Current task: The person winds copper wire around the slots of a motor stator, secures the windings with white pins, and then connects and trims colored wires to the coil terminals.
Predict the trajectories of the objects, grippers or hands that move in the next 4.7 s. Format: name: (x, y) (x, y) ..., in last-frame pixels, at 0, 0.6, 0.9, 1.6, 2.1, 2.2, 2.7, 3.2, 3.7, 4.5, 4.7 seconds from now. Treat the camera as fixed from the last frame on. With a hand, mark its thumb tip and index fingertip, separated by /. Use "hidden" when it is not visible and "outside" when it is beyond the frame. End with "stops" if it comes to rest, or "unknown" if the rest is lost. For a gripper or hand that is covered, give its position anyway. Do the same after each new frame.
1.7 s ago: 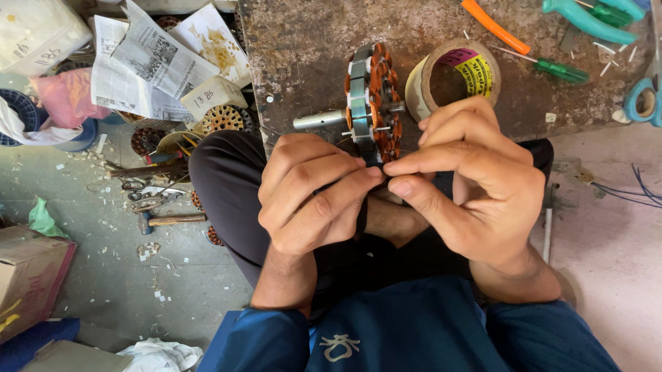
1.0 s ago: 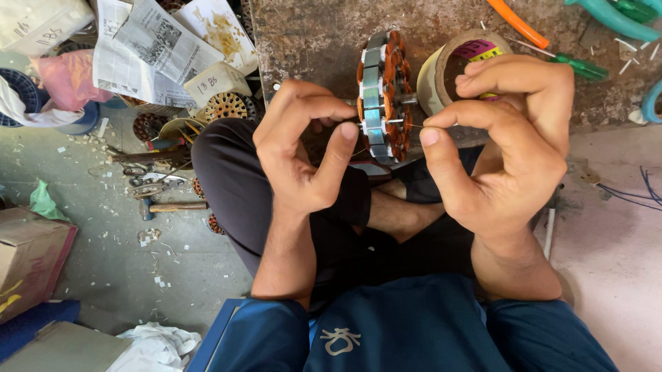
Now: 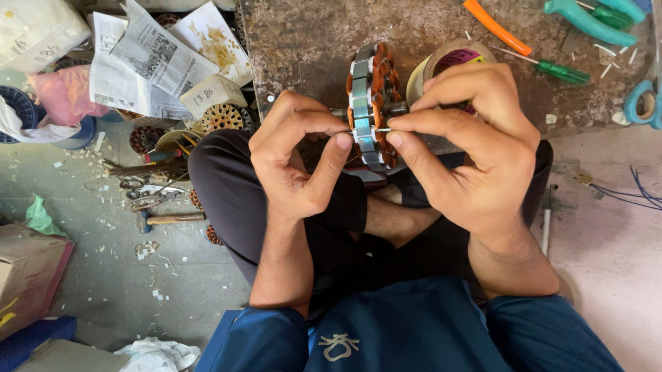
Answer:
copper-wound motor stator with shaft: (370, 107) (371, 108) (372, 107) (372, 106) (370, 107) (370, 108) (370, 106) (368, 107) (368, 107) (369, 91) (364, 81)
small white sleeve pin: (383, 130) (384, 129) (385, 128) (385, 130) (383, 129) (380, 130) (383, 130) (344, 133) (344, 135) (336, 102) (334, 91)
left hand: (348, 134)/(343, 126) (348, 136)/(342, 127) (349, 137)/(342, 128) (351, 138)/(342, 130) (348, 138)/(339, 132) (345, 138)/(335, 134) (318, 139)/(305, 112) (335, 137)/(329, 132) (338, 140)/(332, 135) (357, 149)/(345, 138) (348, 136)/(336, 129)
right hand: (392, 132)/(403, 115) (395, 128)/(407, 115) (400, 135)/(416, 106) (391, 139)/(408, 106) (389, 130)/(396, 117) (385, 126)/(393, 116) (396, 140)/(408, 110) (392, 146)/(407, 130) (373, 156)/(389, 125) (369, 158)/(399, 94) (364, 143)/(398, 81)

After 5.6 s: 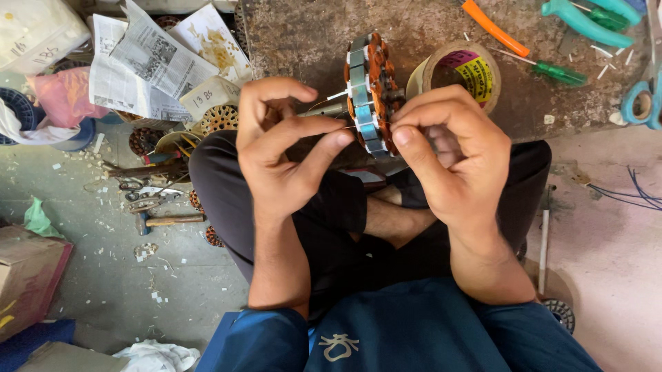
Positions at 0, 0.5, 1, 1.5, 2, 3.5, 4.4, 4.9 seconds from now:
copper-wound motor stator with shaft: (369, 95) (368, 95) (370, 108) (366, 88) (366, 88) (366, 88) (366, 88) (384, 81)
left hand: (350, 137)/(335, 125) (351, 144)/(333, 126) (348, 145)/(329, 132) (354, 152)/(337, 137) (412, 211)/(393, 183) (370, 170)/(363, 160) (340, 144)/(335, 144) (402, 147)/(369, 75)
right hand: (400, 132)/(405, 131) (402, 132)/(421, 102) (398, 137)/(399, 132) (425, 148)/(422, 131) (395, 182)/(398, 168) (385, 166)/(393, 152) (421, 149)/(422, 136) outside/(660, 43)

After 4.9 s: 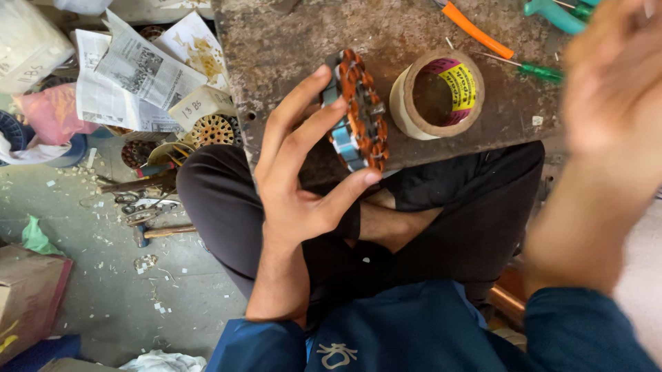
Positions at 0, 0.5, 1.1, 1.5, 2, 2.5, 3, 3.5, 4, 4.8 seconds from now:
copper-wound motor stator with shaft: (354, 112) (357, 68) (356, 71) (347, 112) (345, 143) (342, 143) (344, 135) stops
left hand: (381, 168)/(340, 102) (375, 171)/(337, 104) (377, 171)/(336, 93) (338, 164)/(309, 125) (327, 161)/(326, 154) (330, 160)/(328, 151) (330, 154)/(328, 151) (329, 145)/(326, 145) (333, 151)/(330, 151) (335, 153)/(328, 151)
right hand: outside/(638, 45) (538, 49)/(538, 55) (529, 42)/(533, 44) (542, 36)/(553, 32) (377, 152)/(391, 149) (373, 158)/(382, 140) (422, 170)/(421, 151) (399, 150)/(406, 138) (382, 149)/(395, 143) (385, 149)/(394, 148)

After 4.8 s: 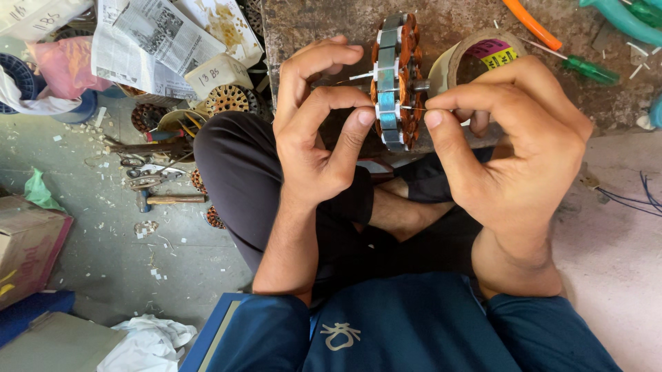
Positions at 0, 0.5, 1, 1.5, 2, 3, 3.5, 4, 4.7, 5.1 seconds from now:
copper-wound motor stator with shaft: (395, 83) (394, 84) (395, 81) (394, 80) (394, 82) (395, 87) (395, 88) (394, 90) (391, 84) (414, 86)
small white sleeve pin: (407, 107) (406, 107) (408, 105) (408, 102) (403, 103) hidden hidden (368, 123) (369, 113) (389, 105)
left hand: (375, 109)/(367, 107) (375, 109)/(369, 104) (374, 107)/(367, 106) (373, 107)/(367, 104) (349, 107)/(339, 107) (358, 122)/(363, 108) (360, 126)/(358, 109) (363, 126)/(360, 121) (367, 122)/(357, 103) (353, 118)/(339, 105)
right hand: (432, 107)/(442, 106) (416, 108)/(424, 91) (438, 105)/(450, 97) (417, 101)/(434, 89) (413, 92)/(423, 95) (412, 104)/(422, 103) (410, 110)/(419, 108) (425, 118)/(430, 101) (372, 154)/(423, 76) (400, 152)/(442, 109)

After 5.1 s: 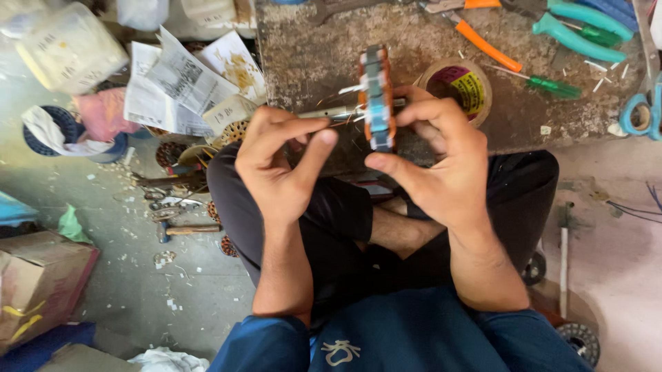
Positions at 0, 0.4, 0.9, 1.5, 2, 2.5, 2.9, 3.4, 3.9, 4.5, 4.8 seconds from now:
copper-wound motor stator with shaft: (376, 101) (489, 103) (503, 108) (486, 124) (475, 120) (462, 111) (441, 99) (420, 98) (415, 93) (426, 89) (422, 89)
left hand: (329, 132)/(315, 121) (447, 117)/(430, 100) (553, 86)/(530, 74) (494, 105)/(484, 96) (483, 105)/(482, 87) (463, 103)/(462, 74) (435, 157)/(424, 118) (419, 148)/(420, 118) (422, 132)/(421, 117) (427, 118)/(426, 117) (425, 119)/(425, 114)
right hand: (371, 158)/(402, 119) (451, 184)/(503, 139) (476, 150)/(562, 96) (455, 146)/(560, 91) (442, 160)/(543, 94) (435, 154)/(533, 84) (463, 175)/(462, 176) (463, 137)/(446, 128) (438, 120)/(441, 115) (441, 123)/(436, 116) (445, 117)/(436, 111)

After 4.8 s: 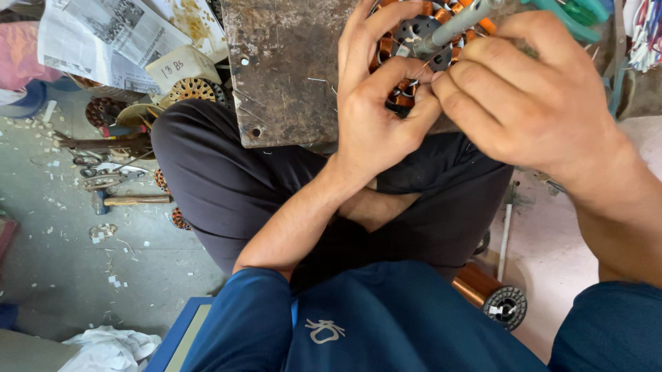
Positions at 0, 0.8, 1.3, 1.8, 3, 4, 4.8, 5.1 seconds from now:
left hand: (425, 85)/(427, 79) (428, 93)/(428, 78) (429, 92)/(426, 83) (427, 93)/(427, 77) (434, 93)/(437, 80) (430, 81)/(427, 68) (464, 102)/(480, 86) (464, 98)/(475, 86)
right hand: (455, 81)/(447, 72) (456, 82)/(462, 79) (462, 83)/(467, 79) (465, 97)/(471, 89) (478, 90)/(480, 81) (488, 88)/(498, 81) (507, 100)/(512, 88) (497, 105)/(502, 96)

